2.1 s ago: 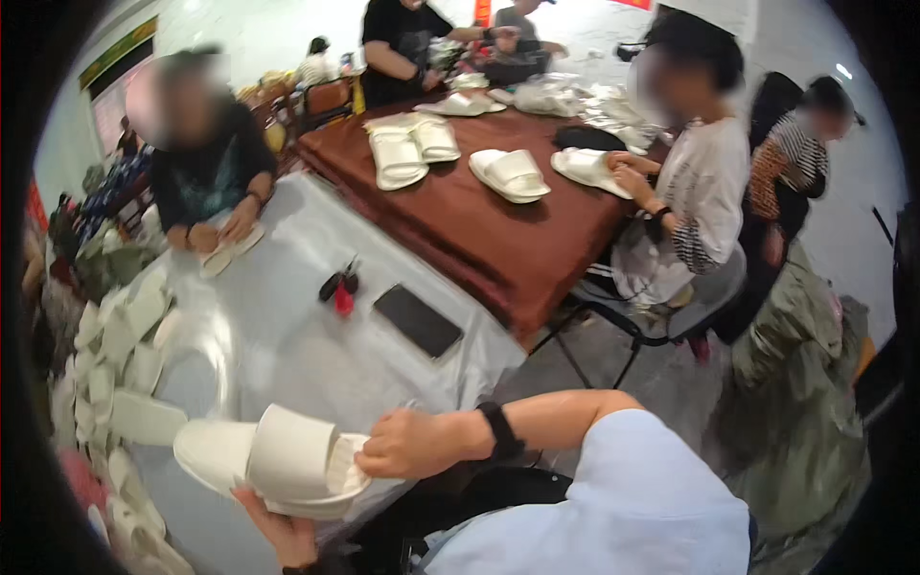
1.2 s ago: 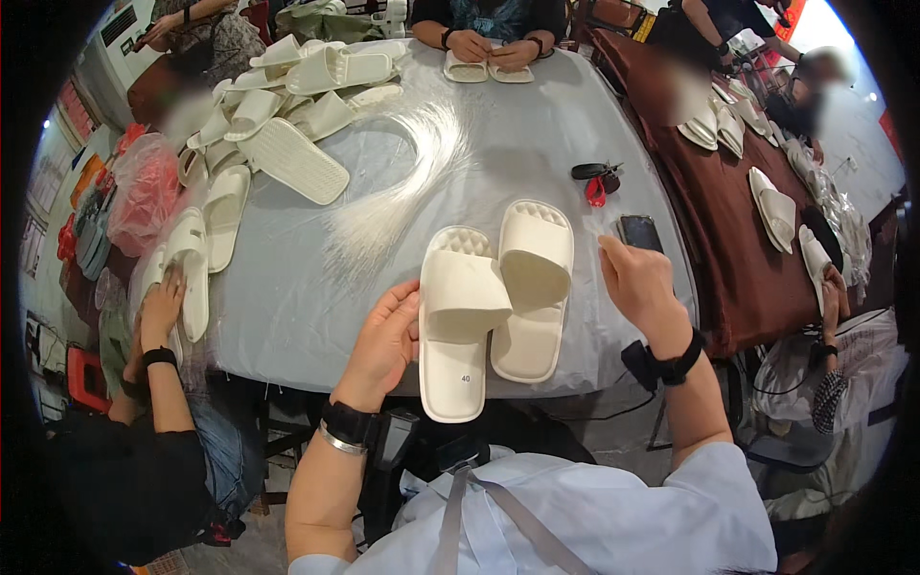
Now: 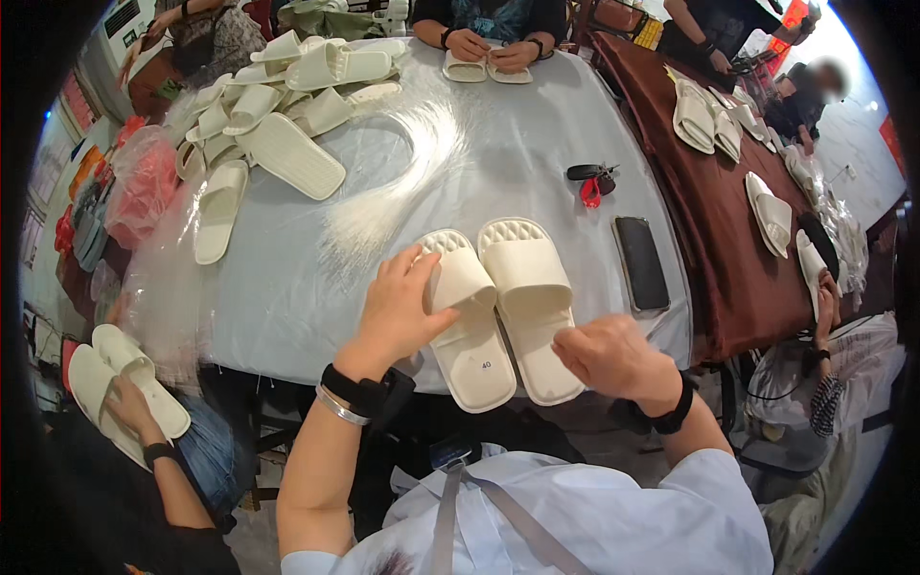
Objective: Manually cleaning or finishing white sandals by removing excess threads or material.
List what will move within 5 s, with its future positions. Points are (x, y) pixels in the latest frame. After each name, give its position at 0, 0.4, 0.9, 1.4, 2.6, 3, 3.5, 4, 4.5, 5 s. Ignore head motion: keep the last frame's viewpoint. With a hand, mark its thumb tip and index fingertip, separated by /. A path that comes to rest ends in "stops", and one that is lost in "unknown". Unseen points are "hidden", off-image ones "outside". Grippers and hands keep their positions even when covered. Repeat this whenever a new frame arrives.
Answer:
white slide sandal with size sticker: (467, 319) (480, 325) (492, 333) (501, 379) (479, 407) stops
left hand: (454, 315)/(436, 258) (462, 317)/(442, 264) (433, 295)/(446, 280) (448, 354)/(452, 347) (701, 519)/(701, 519) (725, 504)/(726, 504) (744, 526)/(743, 525) (732, 568)/(734, 559) (708, 403)/(707, 396) (486, 227)/(486, 228)
right hand: (558, 348)/(567, 341) (538, 360)/(550, 358) (514, 349)/(523, 347) (523, 397)/(526, 394) (713, 523)/(711, 523) (731, 521)/(729, 520) (749, 519)/(747, 519) (761, 516)/(760, 516) (773, 506)/(772, 511) (593, 340)/(588, 327)

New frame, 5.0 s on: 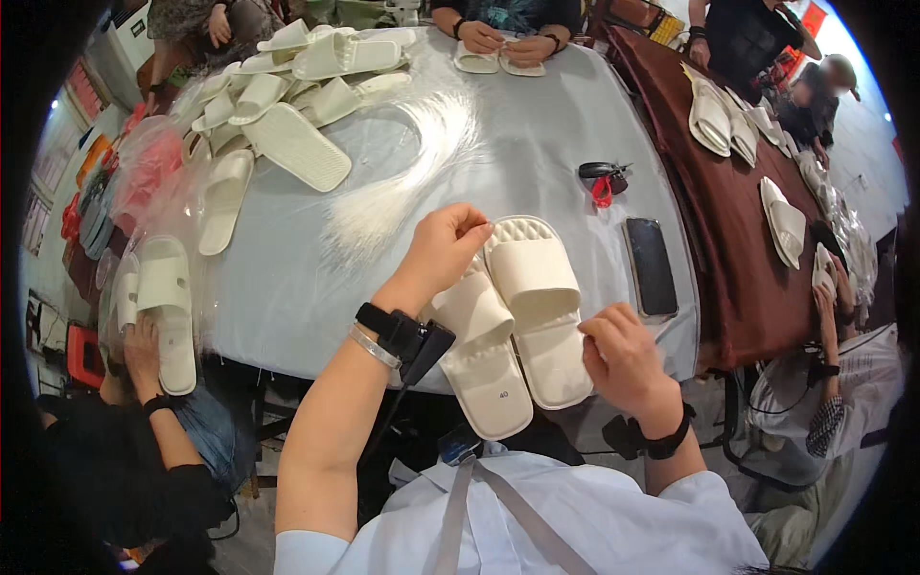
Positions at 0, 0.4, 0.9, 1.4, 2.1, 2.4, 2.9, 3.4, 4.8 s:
white slide sandal: (539, 309) (497, 328) (518, 358) (530, 377) stops
thin clear plastic tie string: (535, 276) (476, 281) (491, 309) (501, 312) (494, 333) (493, 335) (496, 339) stops
left hand: (486, 229)/(485, 229) (462, 274)/(460, 278) (487, 310)/(485, 312) (492, 315)/(491, 314) (482, 342)/(485, 335) (487, 346)/(489, 337) (490, 351)/(492, 342) (492, 345)/(494, 349) (486, 339)/(491, 344)
right hand: (593, 341)/(587, 328) (502, 366)/(500, 350) (494, 392)/(499, 375) (535, 350)/(532, 328) (506, 345)/(503, 335) (507, 349)/(505, 341) stops

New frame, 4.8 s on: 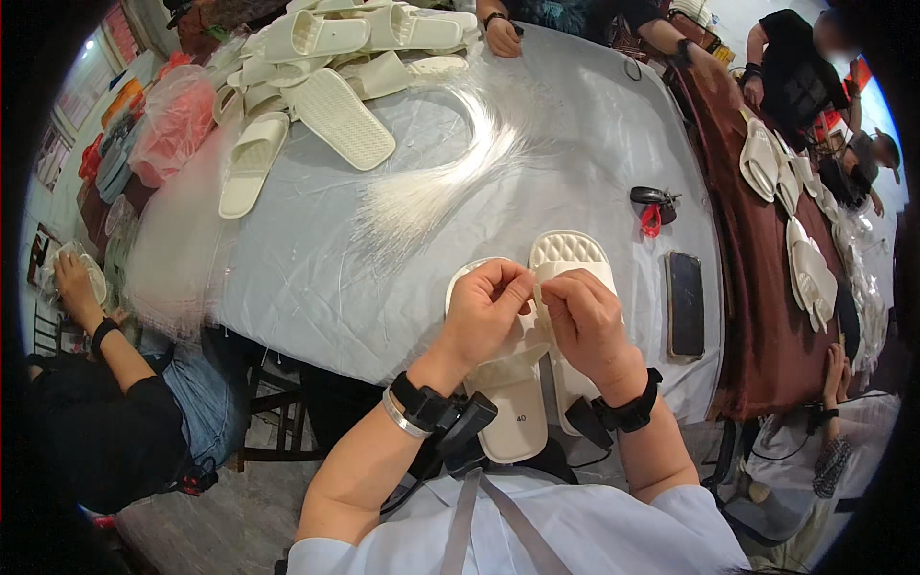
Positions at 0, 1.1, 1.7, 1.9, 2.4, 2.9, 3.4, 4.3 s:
left hand: (530, 277)/(535, 284) (533, 284)/(533, 294) (534, 288)/(532, 293) (533, 286)/(531, 293) (530, 284)/(531, 291) (532, 283)/(531, 287) (528, 282)/(529, 287) (519, 283)/(512, 264)

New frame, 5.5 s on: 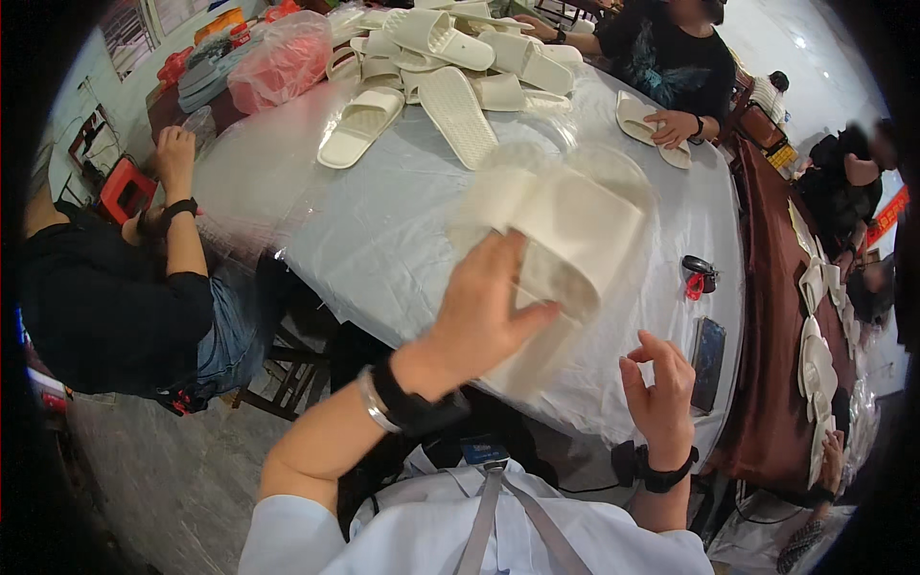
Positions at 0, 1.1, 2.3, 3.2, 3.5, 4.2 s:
white slide sandal with size sticker: (489, 223) (382, 156) (431, 150) stops
white slide sandal: (565, 266) (443, 166) (274, 157) stops
white slide sandal with size sticker: (814, 356) (814, 356) (548, 225) (517, 238) (525, 320) (544, 331)
white slide sandal: (818, 367) (818, 367) (605, 287) (544, 286) (589, 358) (602, 363)
left hand: (553, 312)/(523, 228) (426, 212)/(430, 190) (498, 233)/(567, 246) (455, 225)/(496, 230) (489, 304)/(504, 313) (522, 333)/(524, 287)
right hand: (627, 362)/(645, 336) (774, 366)/(779, 368) (566, 373)/(585, 350) (612, 356)/(606, 339) (675, 337)/(679, 306) (632, 357)/(630, 315)

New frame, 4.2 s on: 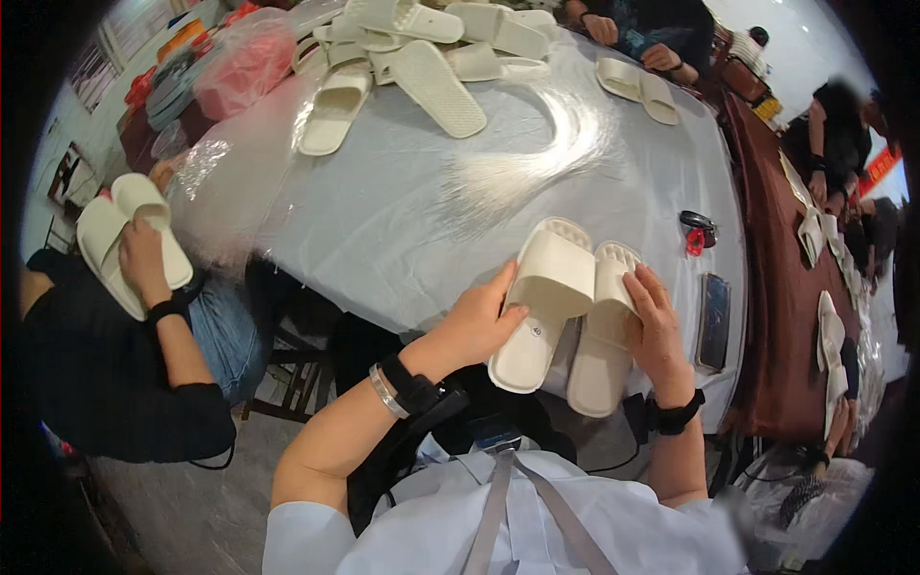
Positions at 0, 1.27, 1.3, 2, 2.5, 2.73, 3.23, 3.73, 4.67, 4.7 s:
thin clear plastic tie string: hidden hidden hidden (536, 335) (656, 330) (634, 329) (598, 262) hidden hidden hidden
left hand: (522, 306)/(518, 259) (373, 217)/(368, 219) (396, 218)/(391, 221) (513, 338)/(504, 328) (520, 305)/(516, 294) (606, 326)/(605, 308) (484, 197)/(487, 202) (376, 112)/(378, 123) (357, 132)/(355, 132) (365, 134)/(363, 133)
right hand: (636, 318)/(630, 277) (637, 327)/(639, 288) (639, 328)/(641, 289) (561, 350)/(561, 340) (669, 339)/(673, 340) (646, 342)/(653, 340) (696, 325)/(699, 326) (700, 349)/(702, 349) (713, 373)/(722, 375) (697, 382)/(706, 383)

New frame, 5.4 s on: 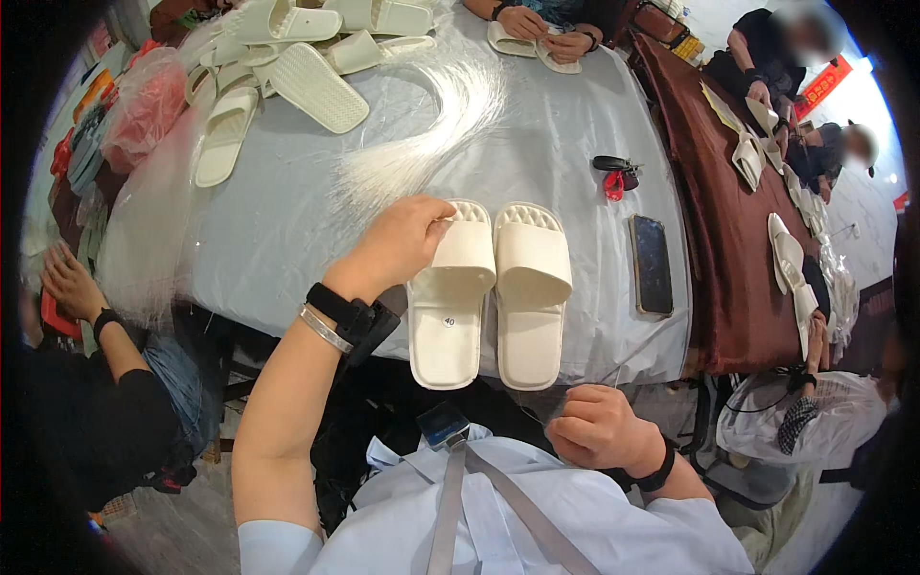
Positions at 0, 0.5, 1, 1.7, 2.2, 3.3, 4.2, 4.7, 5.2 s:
white slide sandal with size sticker: (453, 292) (453, 291) (455, 294) (455, 294) (456, 294) (434, 311) stops
white slide sandal: (530, 293) (530, 293) (530, 293) (530, 293) (530, 293) (504, 275) (508, 260) stops
thin clear plastic tie string: (496, 295) (491, 307) (473, 281) (465, 272) hidden (510, 254) (503, 268) (455, 230) (451, 229)
left hand: (444, 224)/(448, 212) (444, 227)/(448, 214) (425, 208)/(423, 189) (406, 216)/(408, 211) (440, 196)/(442, 182) (467, 224)/(463, 227) (455, 212)/(450, 215) (420, 203)/(418, 202) (433, 226)/(436, 221)
right hand: (554, 432)/(562, 431) (535, 420)/(547, 418) (498, 323)/(513, 329) (496, 318)/(509, 322) (481, 387)/(466, 366) (546, 285)/(550, 278) (545, 322)/(551, 326) (509, 275)/(518, 281) (511, 274)/(520, 280)

